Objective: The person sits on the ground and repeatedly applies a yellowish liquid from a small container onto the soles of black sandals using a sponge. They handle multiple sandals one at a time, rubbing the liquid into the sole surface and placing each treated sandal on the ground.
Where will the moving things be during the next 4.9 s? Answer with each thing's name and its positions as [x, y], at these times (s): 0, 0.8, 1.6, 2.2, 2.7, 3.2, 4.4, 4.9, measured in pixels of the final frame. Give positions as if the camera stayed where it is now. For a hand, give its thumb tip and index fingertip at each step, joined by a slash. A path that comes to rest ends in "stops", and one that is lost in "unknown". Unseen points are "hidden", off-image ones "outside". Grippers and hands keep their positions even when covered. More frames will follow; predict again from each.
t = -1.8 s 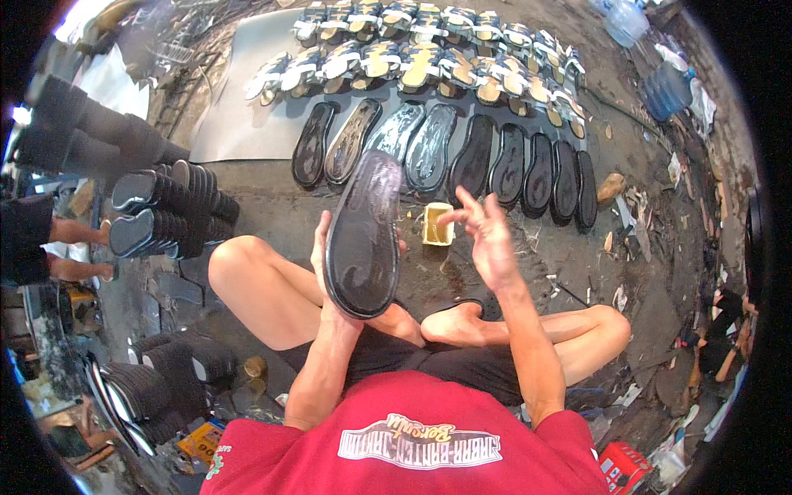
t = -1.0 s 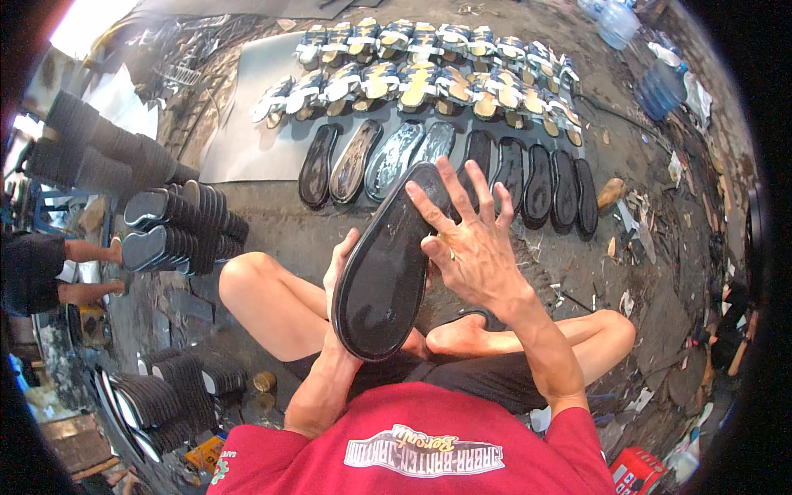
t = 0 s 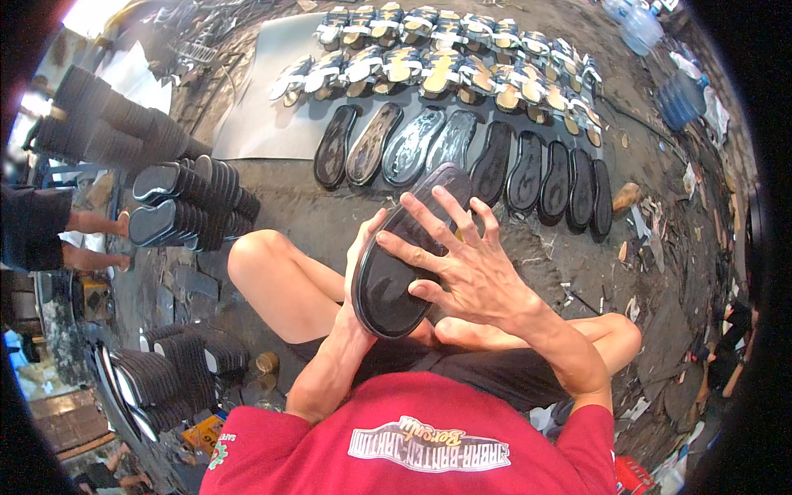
black sandal sole: [406, 252] [406, 256] [395, 240] [394, 244] [395, 242] [395, 247] [384, 243] [204, 119]
left hand: [372, 216]/[417, 206] [381, 219]/[410, 207] [357, 215]/[408, 207] [365, 212]/[407, 201] [364, 211]/[411, 203] [358, 214]/[402, 207] [354, 214]/[416, 207] [182, 122]/[218, 103]
right hand: [405, 293]/[385, 243] [424, 323]/[392, 286] [419, 276]/[403, 243] [422, 291]/[387, 255] [399, 323]/[383, 274] [423, 270]/[414, 229] [495, 239]/[454, 206] [527, 229]/[502, 214]

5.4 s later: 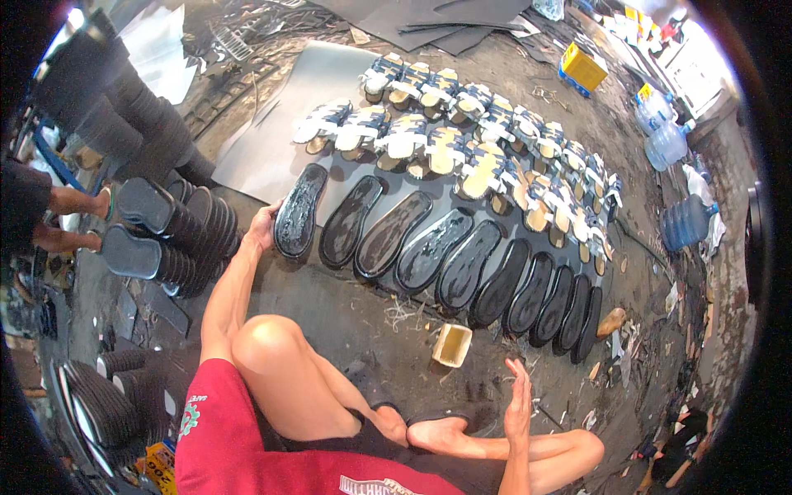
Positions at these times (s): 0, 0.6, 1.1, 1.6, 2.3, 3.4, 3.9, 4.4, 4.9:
black sandal sole: [299, 210] [334, 210] [320, 213] stops
black sandal sole: [130, 252] [130, 252] [130, 252] [150, 252] [243, 333] [243, 316] [243, 316] hidden hidden
small stack of black soles: [145, 260] [145, 260] [145, 260] [158, 260] [245, 341] [252, 322] [252, 322] hidden hidden
wooden shoe last: hidden hidden hidden hidden hidden [280, 370] [293, 350] [363, 350] [548, 375]
left hand: [288, 200]/[302, 197] [300, 205]/[293, 192] [161, 292]/[181, 293] [126, 262]/[143, 256] [236, 367]/[253, 356] [278, 373]/[255, 367] [301, 363]/[280, 343] [353, 370]/[345, 323] [395, 299]/[393, 257]
right hand: [525, 380]/[510, 366] [502, 369]/[494, 356] [487, 387]/[494, 360] [485, 403]/[510, 370] [481, 394]/[500, 363] [482, 388]/[499, 358] [479, 385]/[495, 354] [405, 395]/[455, 336] [562, 381]/[602, 359]

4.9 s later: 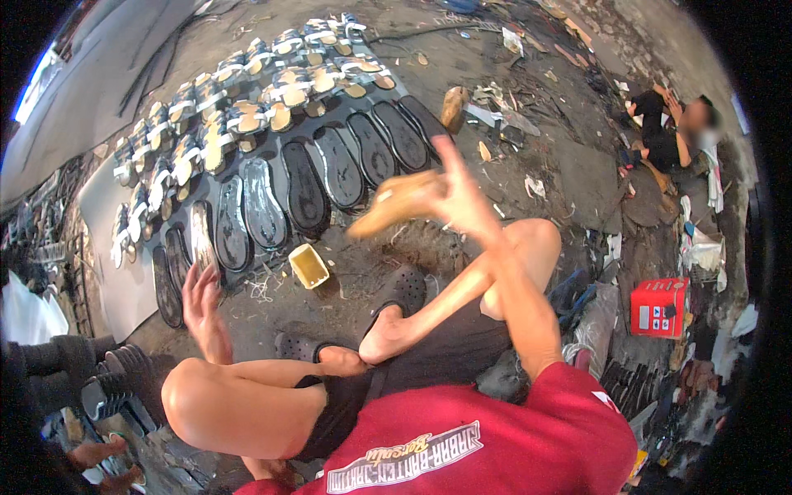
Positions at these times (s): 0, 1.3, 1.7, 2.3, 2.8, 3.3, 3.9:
black sandal sole: hidden [164, 413] [134, 474] [243, 326] [262, 337] [269, 355] [274, 369]
wooden shoe last: [396, 204] [470, 138] stops
left hand: [211, 294]/[193, 271] [187, 422]/[173, 434] [122, 484]/[100, 445] [216, 368]/[239, 288] [220, 363]/[243, 305] [204, 352]/[236, 306] [199, 341]/[240, 293]
right hand: [415, 195]/[435, 140] [301, 271]/[304, 253] [309, 224]/[303, 265] [243, 349]/[213, 266] [245, 340]/[210, 267] [252, 326]/[208, 279] [261, 332]/[215, 300]

